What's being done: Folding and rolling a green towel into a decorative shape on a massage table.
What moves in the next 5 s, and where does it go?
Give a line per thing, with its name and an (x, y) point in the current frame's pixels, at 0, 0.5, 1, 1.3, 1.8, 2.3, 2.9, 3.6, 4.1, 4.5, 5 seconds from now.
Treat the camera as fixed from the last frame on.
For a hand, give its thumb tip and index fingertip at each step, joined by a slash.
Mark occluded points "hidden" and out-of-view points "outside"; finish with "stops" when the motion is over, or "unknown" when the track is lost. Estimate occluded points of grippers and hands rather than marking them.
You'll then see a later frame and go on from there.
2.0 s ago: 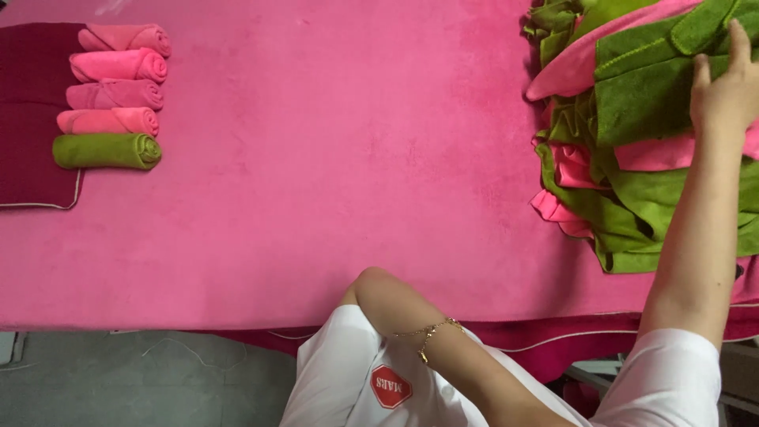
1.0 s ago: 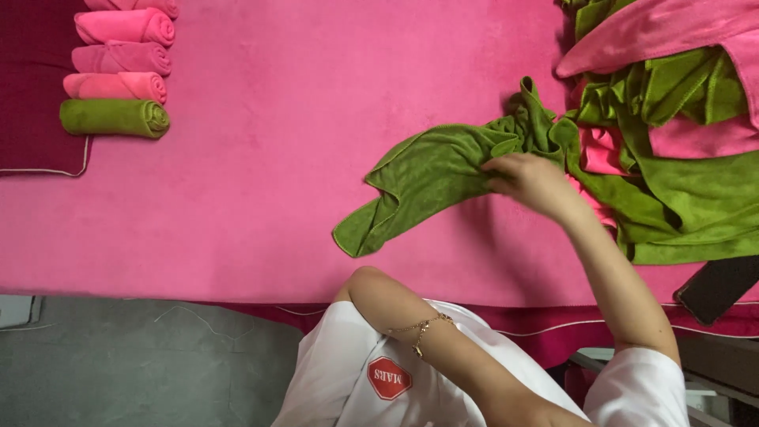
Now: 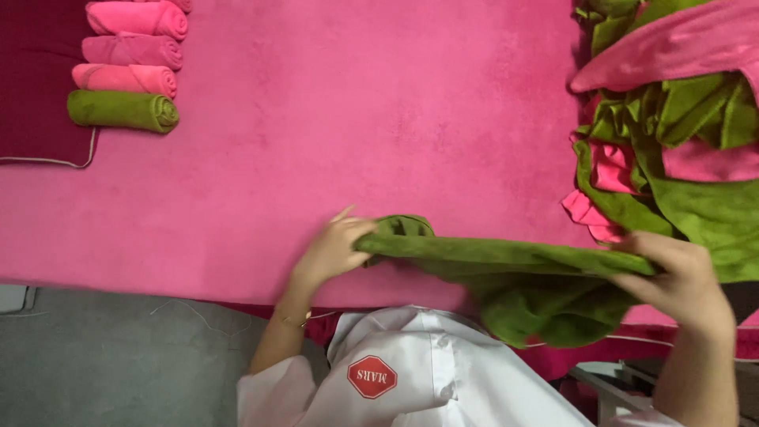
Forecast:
green towel: (522, 279) (441, 227) (410, 86) (419, 98) (418, 99) (405, 123) (408, 94) (421, 194) (428, 33) outside (420, 85)
left hand: (372, 250)/(378, 236) (251, 242)/(255, 224) (460, 227)/(476, 186) (381, 238)/(383, 199) (338, 221)/(342, 214) (324, 272)/(323, 266) (332, 147)/(327, 139) (315, 277)/(315, 276) outside (312, 71)/(321, 62) (326, 210)/(332, 205)
right hand: (601, 277)/(608, 258) (571, 125)/(574, 131) unknown

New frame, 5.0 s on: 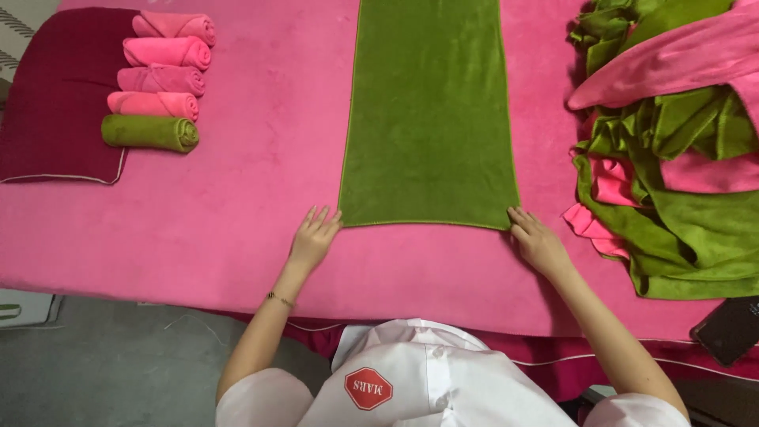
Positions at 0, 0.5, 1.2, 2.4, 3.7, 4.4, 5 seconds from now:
green towel: (429, 107) (428, 131) (427, 163) (442, 149) stops
left hand: (337, 225)/(342, 220) (334, 264)/(341, 258) (331, 301)/(336, 296) (373, 198)/(365, 179) (428, 135)/(424, 114) (353, 106)/(342, 92) (352, 108)/(342, 93)
right hand: (511, 230)/(512, 228) (517, 266)/(512, 263) (516, 309)/(511, 304) (492, 200)/(510, 176) (422, 144)/(422, 121) (422, 109)/(422, 82) (486, 31)/(503, 13)

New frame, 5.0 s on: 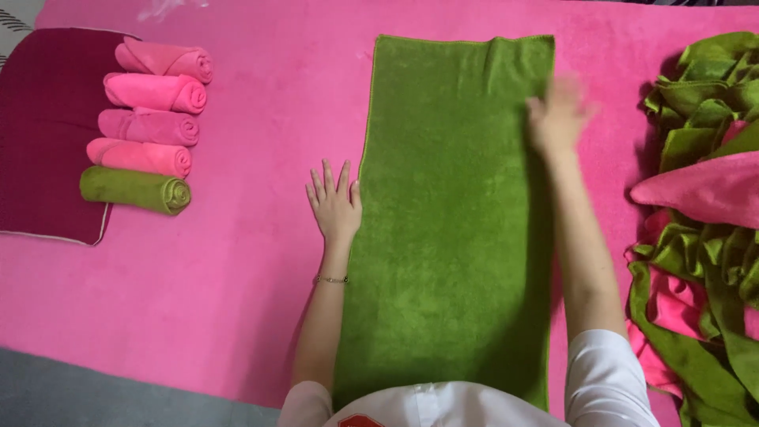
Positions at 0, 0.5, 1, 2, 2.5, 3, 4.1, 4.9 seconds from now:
left hand: (357, 181)/(346, 161) (356, 181)/(344, 159) (357, 181)/(346, 159) (362, 184)/(349, 161) (362, 181)/(350, 159) (368, 181)/(351, 161) (348, 185)/(334, 168) (443, 209)/(434, 183)
right hand: (523, 100)/(545, 78) (525, 61)/(543, 38) (361, 89)/(400, 58) (474, 79)/(498, 49) (367, 80)/(405, 49) (466, 88)/(486, 60) (406, 135)/(428, 109) (448, 187)/(462, 163)

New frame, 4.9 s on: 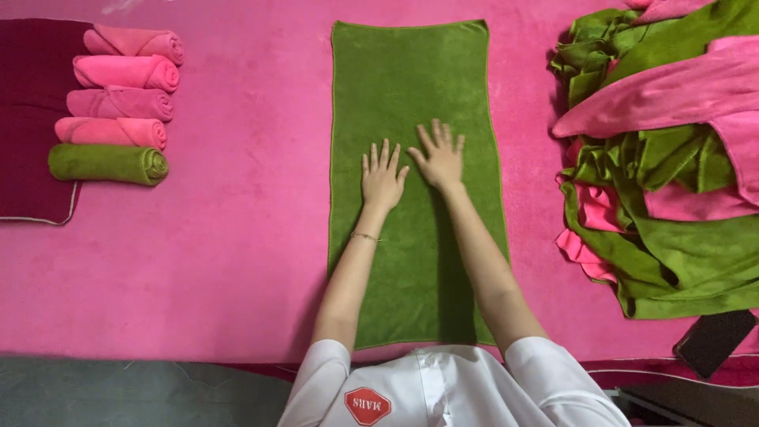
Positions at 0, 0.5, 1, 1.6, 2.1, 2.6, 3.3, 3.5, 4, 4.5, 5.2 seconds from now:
green towel: (415, 178) (415, 178) (415, 178) (415, 178) (415, 178) (415, 178) (412, 192) (417, 178) (405, 146) (388, 161) (388, 161)
left hand: (407, 163)/(398, 143) (359, 182)/(342, 164) (313, 223)/(299, 203) (339, 253)/(330, 231) (414, 271)/(398, 238) (353, 347)/(354, 323) (317, 350)/(324, 339) (324, 348)/(321, 340) (327, 347)/(315, 351) (314, 349)/(298, 343) (342, 192)/(333, 168)
right hand: (410, 145)/(419, 124) (462, 166)/(478, 147) (491, 210)/(512, 190) (471, 255)/(489, 225) (418, 286)/(423, 243) (481, 357)/(477, 307) (513, 291)/(505, 283) (465, 211)/(464, 209) (329, 160)/(333, 157) (336, 164)/(338, 150) (421, 191)/(435, 163)

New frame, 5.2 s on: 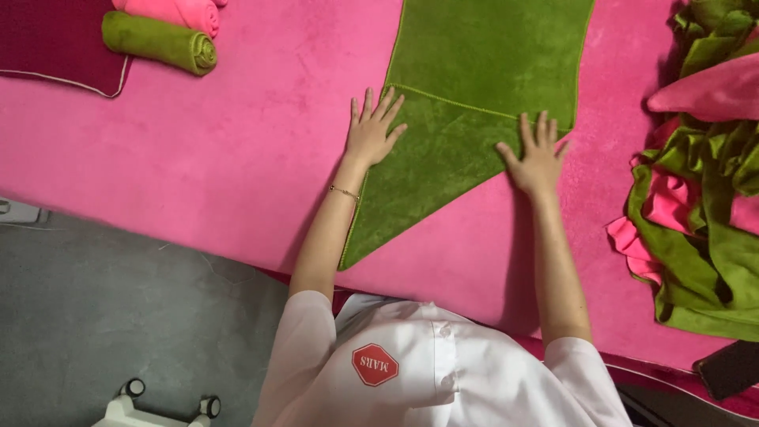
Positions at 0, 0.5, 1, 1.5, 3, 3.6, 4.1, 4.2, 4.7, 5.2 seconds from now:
left hand: (407, 125)/(403, 96) (398, 119)/(407, 96) (399, 116)/(409, 93) (400, 115)/(405, 89) (398, 111)/(403, 85) (397, 109)/(403, 85) (398, 108)/(404, 84) (398, 108)/(404, 84) (398, 102)/(404, 77) (419, 204)/(419, 172)
right hand: (495, 142)/(520, 113) (379, 194)/(384, 150) (341, 321)/(326, 287) (438, 176)/(448, 138) (375, 199)/(382, 154) (374, 210)/(370, 196) (553, 123)/(576, 100) (552, 126)/(574, 103) (351, 292)/(337, 246) (432, 197)/(429, 174)

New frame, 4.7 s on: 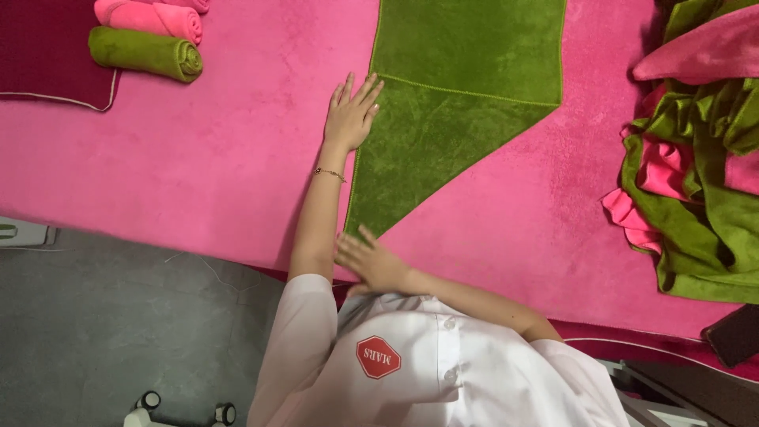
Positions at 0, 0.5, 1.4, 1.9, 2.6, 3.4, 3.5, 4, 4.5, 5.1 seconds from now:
green towel: (457, 89) (457, 89) (452, 92) (454, 96) (419, 134) stops
left hand: (379, 105)/(382, 80) (408, 205)/(405, 173) (337, 271)/(337, 265) (308, 271)/(310, 267) (207, 278)/(217, 271) (312, 223)/(281, 202) (301, 228)/(271, 207) (417, 229)/(400, 190) (454, 241)/(446, 206) (480, 242)/(474, 217)
right hand: (346, 298)/(329, 253) (419, 197)/(415, 174) (544, 118)/(542, 119) (544, 128)/(541, 131) (469, 228)/(469, 227) (359, 226)/(359, 192) (397, 223)/(403, 187) (425, 184)/(426, 152) (545, 82)/(568, 54) (554, 59)/(566, 33)

